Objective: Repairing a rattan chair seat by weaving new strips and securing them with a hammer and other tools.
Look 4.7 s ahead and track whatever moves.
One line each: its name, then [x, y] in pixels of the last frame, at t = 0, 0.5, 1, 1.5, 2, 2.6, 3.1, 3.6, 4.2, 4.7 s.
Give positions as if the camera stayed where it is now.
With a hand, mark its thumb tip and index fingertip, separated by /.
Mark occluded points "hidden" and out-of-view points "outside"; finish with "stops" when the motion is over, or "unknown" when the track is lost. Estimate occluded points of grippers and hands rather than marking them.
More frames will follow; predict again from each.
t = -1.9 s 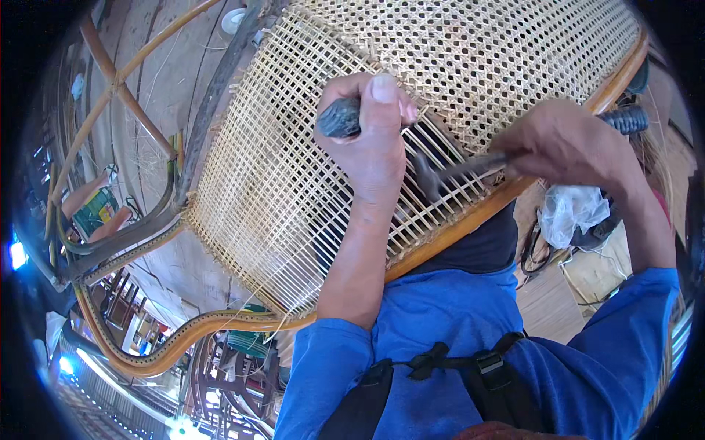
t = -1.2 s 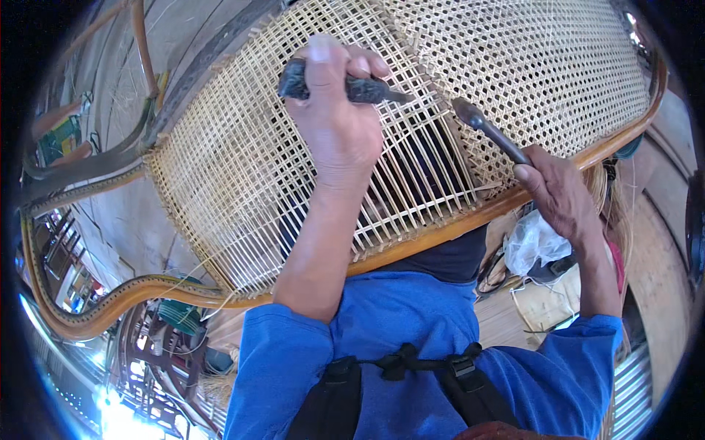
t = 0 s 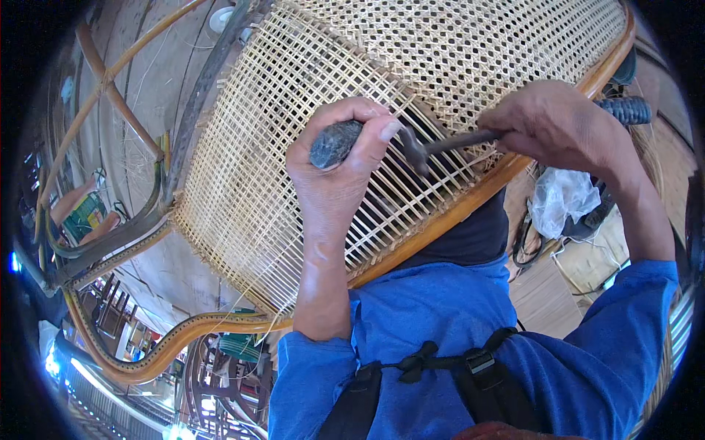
small metal hammer: [452, 143] [446, 165] [443, 181] [429, 181] [425, 196] [419, 190] [464, 220] [468, 150] [511, 239] [506, 242]
knife with dark wrapped handle: [342, 143] [324, 153] [315, 162] [304, 167] [320, 151] [304, 163] [314, 210] [433, 321] [493, 272] [511, 217]
left hand: [393, 124]/[378, 111] [368, 129]/[355, 120] [350, 142]/[338, 132] [345, 142]/[336, 139] [363, 135]/[356, 134] [346, 145]/[337, 143] [355, 193]/[341, 178] [457, 323]/[453, 304] [483, 295]/[504, 277] [491, 243]/[508, 231]
right hand: [511, 140]/[501, 129] [503, 157]/[494, 145] [504, 168]/[495, 156] [499, 162]/[480, 148] [497, 171]/[483, 158] [489, 172]/[476, 160] [510, 230]/[507, 209] [499, 167]/[507, 170] [504, 249]/[501, 245] [520, 226]/[523, 223]

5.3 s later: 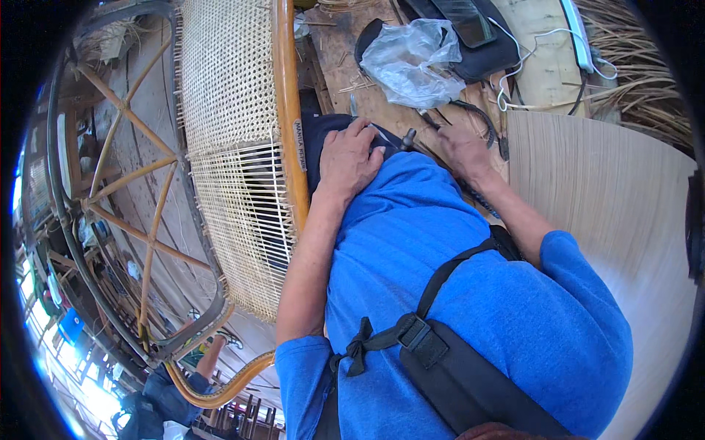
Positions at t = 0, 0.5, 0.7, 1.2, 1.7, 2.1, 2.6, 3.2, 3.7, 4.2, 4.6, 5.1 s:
knife with dark wrapped handle: [370, 118] [377, 110] stops
thin metal awl: hidden hidden [433, 135] [314, 154] [189, 88] [202, 145] [201, 162] [207, 151] [205, 163] [175, 137] [211, 133] [209, 156]
left hand: [381, 151]/[376, 134] [397, 141]/[388, 119] [423, 160]/[416, 134] [313, 171]/[319, 173] [272, 144]/[258, 145] [272, 137]/[251, 140] [277, 137]/[254, 140] [280, 140]/[255, 141] [276, 133]/[251, 137] [276, 131]/[250, 134] [282, 136]/[257, 140] [256, 142]/[238, 141]
right hand: [445, 137]/[445, 133] [444, 147]/[445, 140] [450, 152]/[452, 140] [427, 109]/[430, 99] [180, 67]/[176, 92] [166, 108]/[185, 121] [171, 136]/[193, 141] [181, 123]/[197, 132] [187, 158]/[202, 152] [136, 128]/[140, 130] [172, 115]/[172, 114] [187, 155]/[202, 154]

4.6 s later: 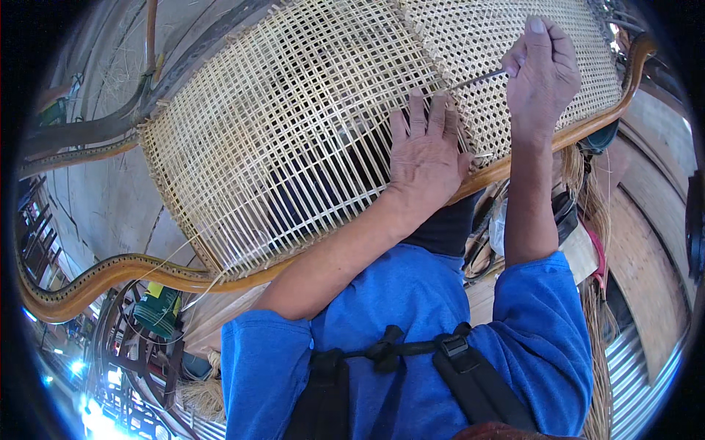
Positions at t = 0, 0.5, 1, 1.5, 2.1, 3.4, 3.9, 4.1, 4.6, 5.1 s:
thin metal awl: [490, 75] [471, 86] hidden hidden [525, 250] hidden hidden hidden hidden hidden
metal shears with black loop handles: [474, 252] [474, 252] [474, 252] [474, 252] [474, 252] [478, 249] [473, 257] [442, 237] [416, 175] [323, 57]
left hand: [467, 152]/[450, 110] [474, 140]/[462, 100] [476, 49]/[451, 19] [457, 158]/[450, 126] [316, 140]/[316, 122] [351, 182]/[350, 164] [434, 264]/[448, 211] [422, 255]/[432, 214] [279, 61]/[275, 60] [281, 6]/[288, 2]
right hand: [535, 26]/[528, 17] [473, 41]/[457, 54] [460, 37]/[454, 40] [456, 22]/[448, 25] [540, 227]/[524, 234] [476, 250]/[475, 251] [490, 286]/[497, 198] [445, 248]/[436, 213] [431, 142]/[384, 145] [317, 16]/[309, 46]

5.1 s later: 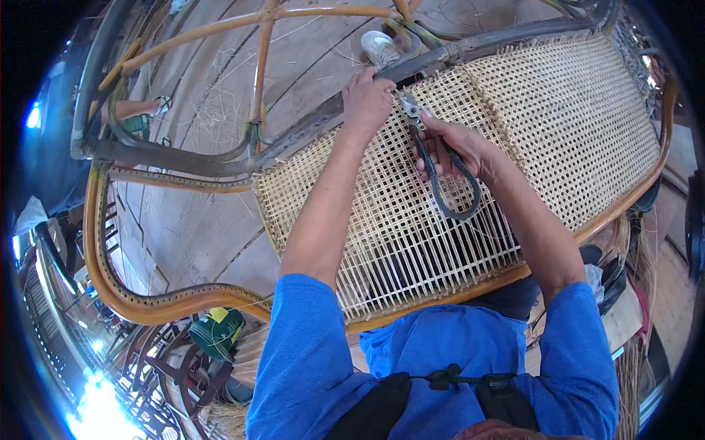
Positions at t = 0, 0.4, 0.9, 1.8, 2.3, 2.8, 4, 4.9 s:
metal shears with black loop handles: [432, 152] [430, 147] [433, 150] [520, 247] [544, 324] [541, 319] [542, 321] [594, 342]
left hand: [387, 91]/[392, 87] [396, 92]/[396, 90] [393, 93]/[391, 91] [419, 107]/[417, 107] [517, 173]/[511, 170] [519, 173]/[513, 168] [521, 173]/[518, 167] [547, 312]/[550, 307]
right hand: [425, 112]/[419, 139] [409, 109]/[411, 132] [400, 115]/[411, 144] [497, 248]/[487, 249] [532, 316]/[529, 316] [528, 311]/[523, 308] [531, 312]/[526, 309] [608, 326]/[592, 311]

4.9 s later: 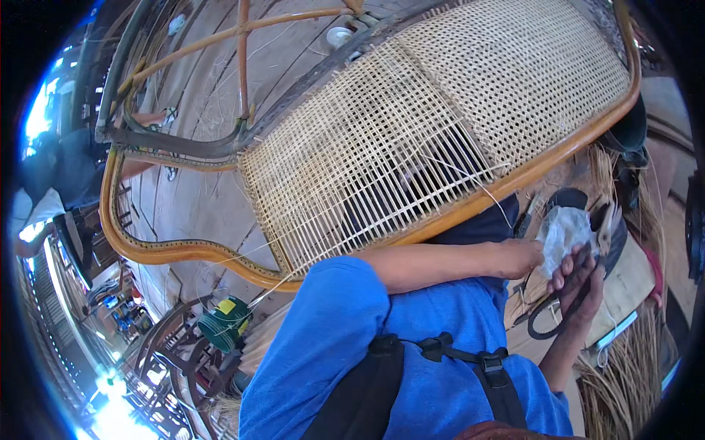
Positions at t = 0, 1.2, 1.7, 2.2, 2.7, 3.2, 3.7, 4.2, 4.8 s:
metal shears with black loop handles: [578, 273] [372, 110] [330, 79] [518, 229] [531, 233] [509, 130] [511, 130] [504, 115] [526, 292]
left hand: [531, 263]/[535, 258] [344, 75]/[343, 72] [283, 35]/[282, 38] [444, 107]/[441, 105] [460, 111]/[457, 108] [465, 119]/[461, 114] [460, 119]/[457, 115] [380, 171]/[380, 161] [323, 228]/[314, 211]
right hand: [600, 261]/[578, 247] [347, 86]/[351, 103] [309, 66]/[333, 93] [521, 222]/[508, 213] [531, 238]/[520, 213] [502, 158]/[520, 128] [504, 157]/[521, 126] [497, 144]/[513, 118] [515, 298]/[534, 290]

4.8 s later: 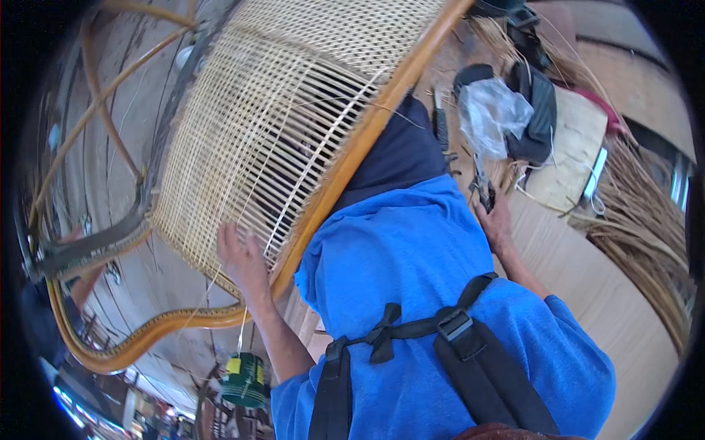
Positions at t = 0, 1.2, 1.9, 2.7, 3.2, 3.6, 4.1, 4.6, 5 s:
knife with dark wrapped handle: [441, 123] [437, 62] [388, 94] [338, 133] [310, 56] [332, 81] [339, 67] [322, 60] [351, 56]
left hand: [250, 235]/[233, 224] [322, 110]/[319, 107] [243, 225]/[236, 220] [225, 271]/[227, 281] [211, 267]/[216, 273] [292, 123]/[286, 118] [287, 119]/[286, 114] [295, 109]/[293, 107] [395, 142]/[381, 103]
right hand: [476, 200]/[490, 183] [412, 82]/[418, 76] [485, 149]/[485, 139] [305, 127]/[324, 115] [305, 67]/[298, 65] [322, 92]/[327, 93] [323, 80]/[329, 81] [317, 78]/[323, 77] [349, 52]/[336, 49]

